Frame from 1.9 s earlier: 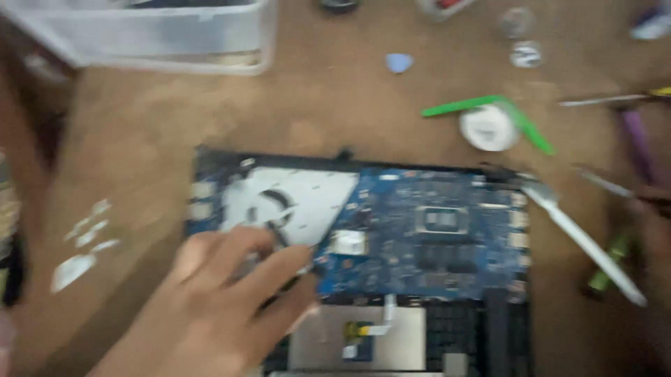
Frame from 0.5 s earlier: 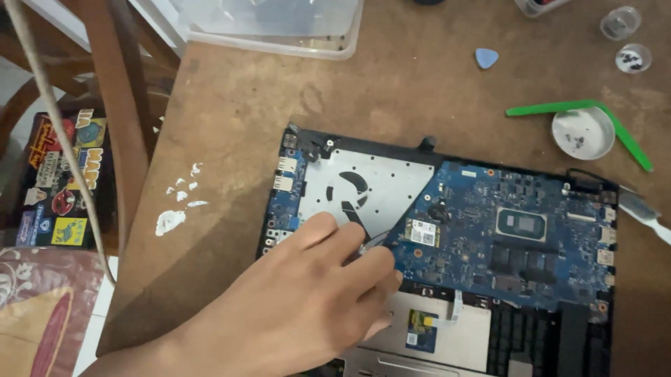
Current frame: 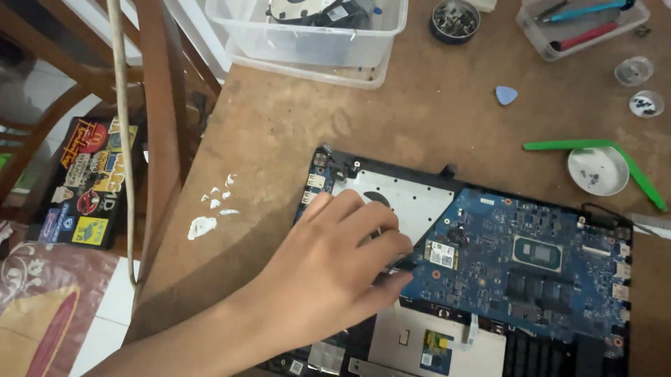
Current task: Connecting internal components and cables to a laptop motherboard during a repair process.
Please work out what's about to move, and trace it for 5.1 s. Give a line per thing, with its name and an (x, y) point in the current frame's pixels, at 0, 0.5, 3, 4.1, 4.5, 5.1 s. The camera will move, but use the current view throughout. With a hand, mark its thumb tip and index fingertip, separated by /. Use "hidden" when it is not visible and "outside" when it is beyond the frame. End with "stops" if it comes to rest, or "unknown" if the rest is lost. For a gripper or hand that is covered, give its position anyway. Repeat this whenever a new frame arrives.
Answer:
green precision screwdriver: hidden outside outside (637, 312) (627, 296) (498, 262)
left hand: (406, 274)/(399, 254) (403, 257)/(384, 279) (501, 251)/(497, 263) (503, 262)/(509, 280) (488, 262)/(494, 274) (420, 269)/(424, 267)

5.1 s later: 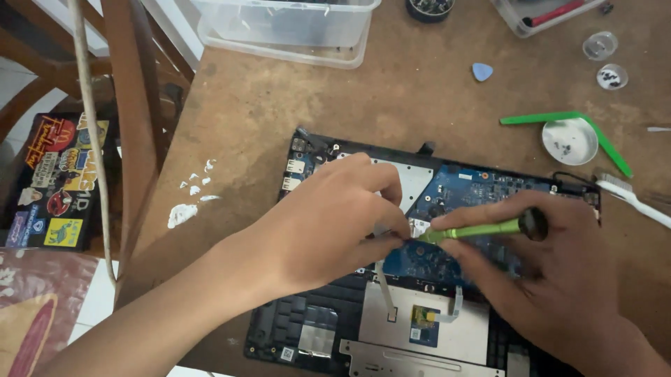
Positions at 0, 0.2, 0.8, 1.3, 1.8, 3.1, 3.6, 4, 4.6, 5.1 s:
green precision screwdriver: (477, 230) (470, 237) (463, 241) (456, 247) (445, 250) (433, 234) (432, 233) (435, 235) (441, 234) (425, 241)
left hand: (401, 240)/(405, 239) (397, 253)/(400, 241) (392, 256)/(390, 240) (390, 259)/(396, 240) (384, 257)/(374, 231) (377, 288)/(349, 290) (384, 306)/(375, 287) (372, 343)/(363, 290) (377, 344)/(396, 282) (371, 348)/(387, 272)
right hand: (445, 238)/(458, 231) (441, 247)/(443, 238) (437, 251)/(440, 236) (437, 260)/(428, 228) (433, 263)/(412, 240) (418, 260)/(446, 194) (420, 254)/(428, 211) (431, 264)/(438, 198) (449, 239)/(413, 221) (424, 256)/(414, 226)

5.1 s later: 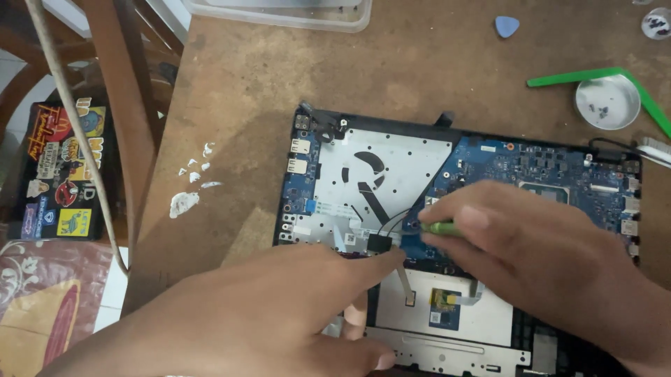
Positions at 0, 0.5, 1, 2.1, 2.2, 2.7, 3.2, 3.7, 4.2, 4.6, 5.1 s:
green precision screwdriver: (445, 228) (445, 225) (454, 223) (436, 245) (437, 245) (434, 245) (430, 243) (443, 240) (630, 151) (604, 205) (592, 212)
left hand: (390, 349)/(402, 262) (400, 302)/(393, 248) (376, 284)/(402, 235) (389, 276)/(394, 251) (385, 275)/(393, 251) (378, 272)/(388, 255) (382, 272)/(389, 252) (381, 273)/(387, 254) (392, 267)/(372, 268) (438, 232)/(432, 206) (446, 227)/(440, 202)
right hand: (443, 243)/(432, 213) (435, 242)/(462, 189) (443, 249)/(474, 181) (443, 268)/(457, 244) (453, 268)/(451, 245) (449, 251)/(428, 237) (441, 262)/(441, 244) (431, 252)/(423, 231) (571, 189)/(564, 174) (607, 255)/(566, 241) (592, 255)/(554, 243)

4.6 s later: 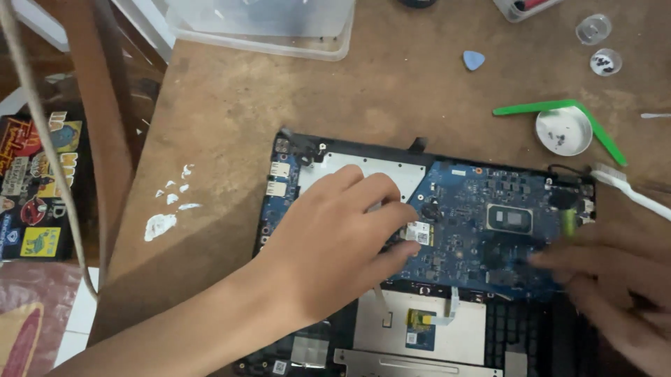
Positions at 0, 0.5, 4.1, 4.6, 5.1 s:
green precision screwdriver: (567, 222) (562, 225) hidden hidden (613, 219)
Wi-Fi card with white label and antenna wires: (418, 234) (424, 231) (394, 196) (395, 201) (399, 212)
left hand: (416, 249)/(409, 223) (423, 244)/(417, 220) (364, 238)/(370, 231) (362, 239)/(335, 280) (367, 237)/(360, 239)

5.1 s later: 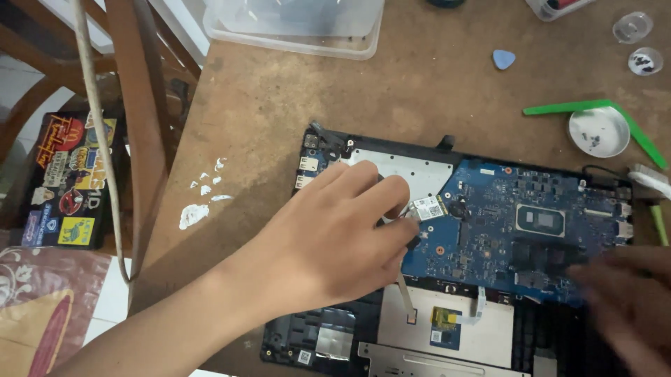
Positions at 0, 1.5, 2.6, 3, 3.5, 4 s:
left hand: (394, 233)/(387, 235) (447, 293)/(427, 265) (422, 248)/(415, 256) (421, 236)/(411, 247) (426, 240)/(416, 247) (419, 232)/(389, 242)
right hand: (588, 294)/(570, 264) (477, 325)/(447, 262) (439, 376)/(423, 277) (429, 365)/(419, 268) (434, 368)/(417, 268) (445, 321)/(419, 261)

